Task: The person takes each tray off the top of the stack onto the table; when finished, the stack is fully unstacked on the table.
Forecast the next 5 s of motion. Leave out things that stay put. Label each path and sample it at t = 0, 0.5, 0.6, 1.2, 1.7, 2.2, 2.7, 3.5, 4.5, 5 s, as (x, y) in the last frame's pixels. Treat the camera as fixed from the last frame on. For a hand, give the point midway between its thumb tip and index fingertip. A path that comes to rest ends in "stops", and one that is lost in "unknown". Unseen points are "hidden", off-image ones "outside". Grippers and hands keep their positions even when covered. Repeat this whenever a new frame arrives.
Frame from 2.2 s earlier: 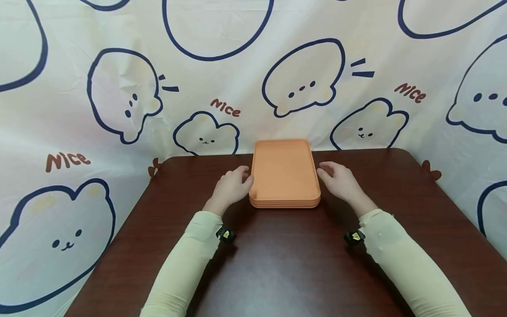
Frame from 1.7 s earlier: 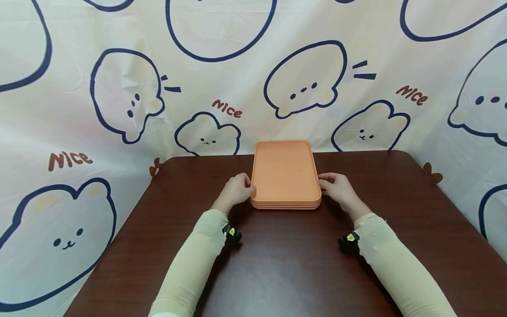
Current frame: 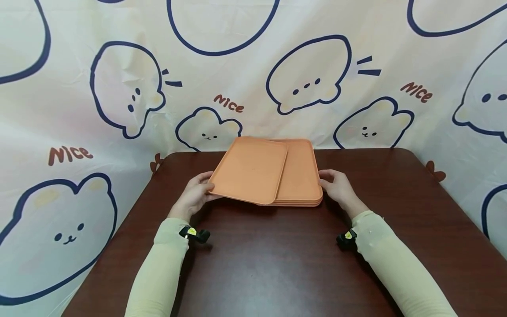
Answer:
orange tray: (250, 168) (238, 169) (233, 169) (211, 169) (194, 174) stops
orange tray: (296, 171) (296, 171) (296, 171) (296, 171) (296, 171) (296, 171) (296, 171) (296, 171) (286, 169) (272, 169)
left hand: (209, 178) (196, 180) (193, 180) (171, 181) (155, 187) (150, 193) (152, 194) (207, 175) (248, 183) (235, 184)
right hand: (313, 176) (314, 176) (314, 176) (314, 176) (314, 176) (314, 177) (314, 177) (314, 177) (313, 182) (300, 181)

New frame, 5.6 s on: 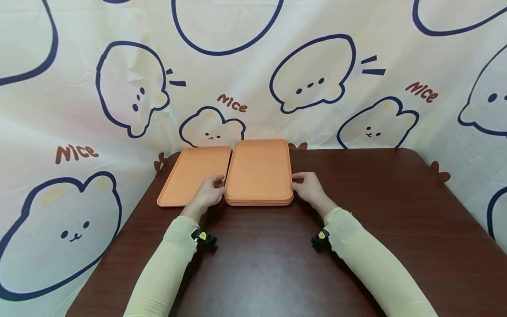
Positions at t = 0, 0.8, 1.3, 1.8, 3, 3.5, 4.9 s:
orange tray: (260, 169) (254, 169) (256, 168) (263, 171) (321, 168) (322, 171) (318, 174)
right hand: (286, 181) (279, 181) (283, 176) (288, 178) (349, 178) (350, 180) (314, 175)

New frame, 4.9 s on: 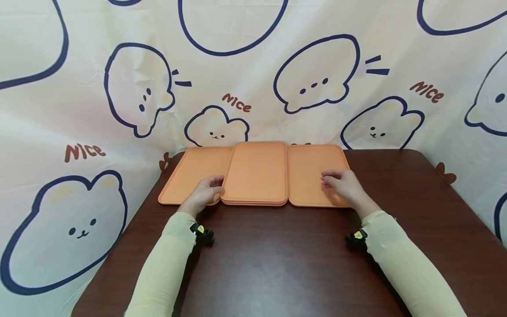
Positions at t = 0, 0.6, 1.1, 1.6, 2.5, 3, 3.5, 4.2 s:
orange tray: (257, 171) (257, 171) (257, 171) (257, 170) (279, 169) (306, 169) (340, 166) (376, 168)
right hand: (318, 175) (287, 178) (281, 181) (280, 180) (306, 170) (336, 170) (373, 172) (412, 176)

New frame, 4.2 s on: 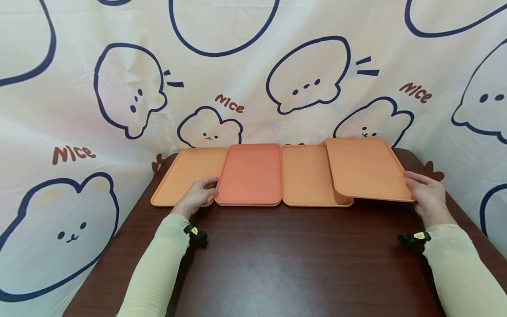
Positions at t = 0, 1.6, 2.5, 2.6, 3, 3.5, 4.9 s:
orange tray: (368, 167) (379, 176) stops
right hand: (402, 175) (417, 184) (356, 163) (346, 164) (314, 168) (290, 170) (276, 162)

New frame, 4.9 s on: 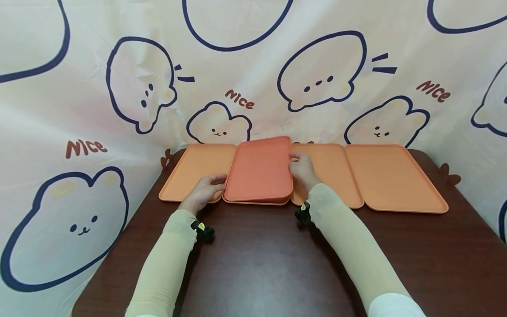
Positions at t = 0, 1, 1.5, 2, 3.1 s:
coral pink tray: (261, 169) (284, 174) (288, 193) (289, 211) hidden
right hand: (285, 160) (302, 157) (300, 165) (293, 176) unknown

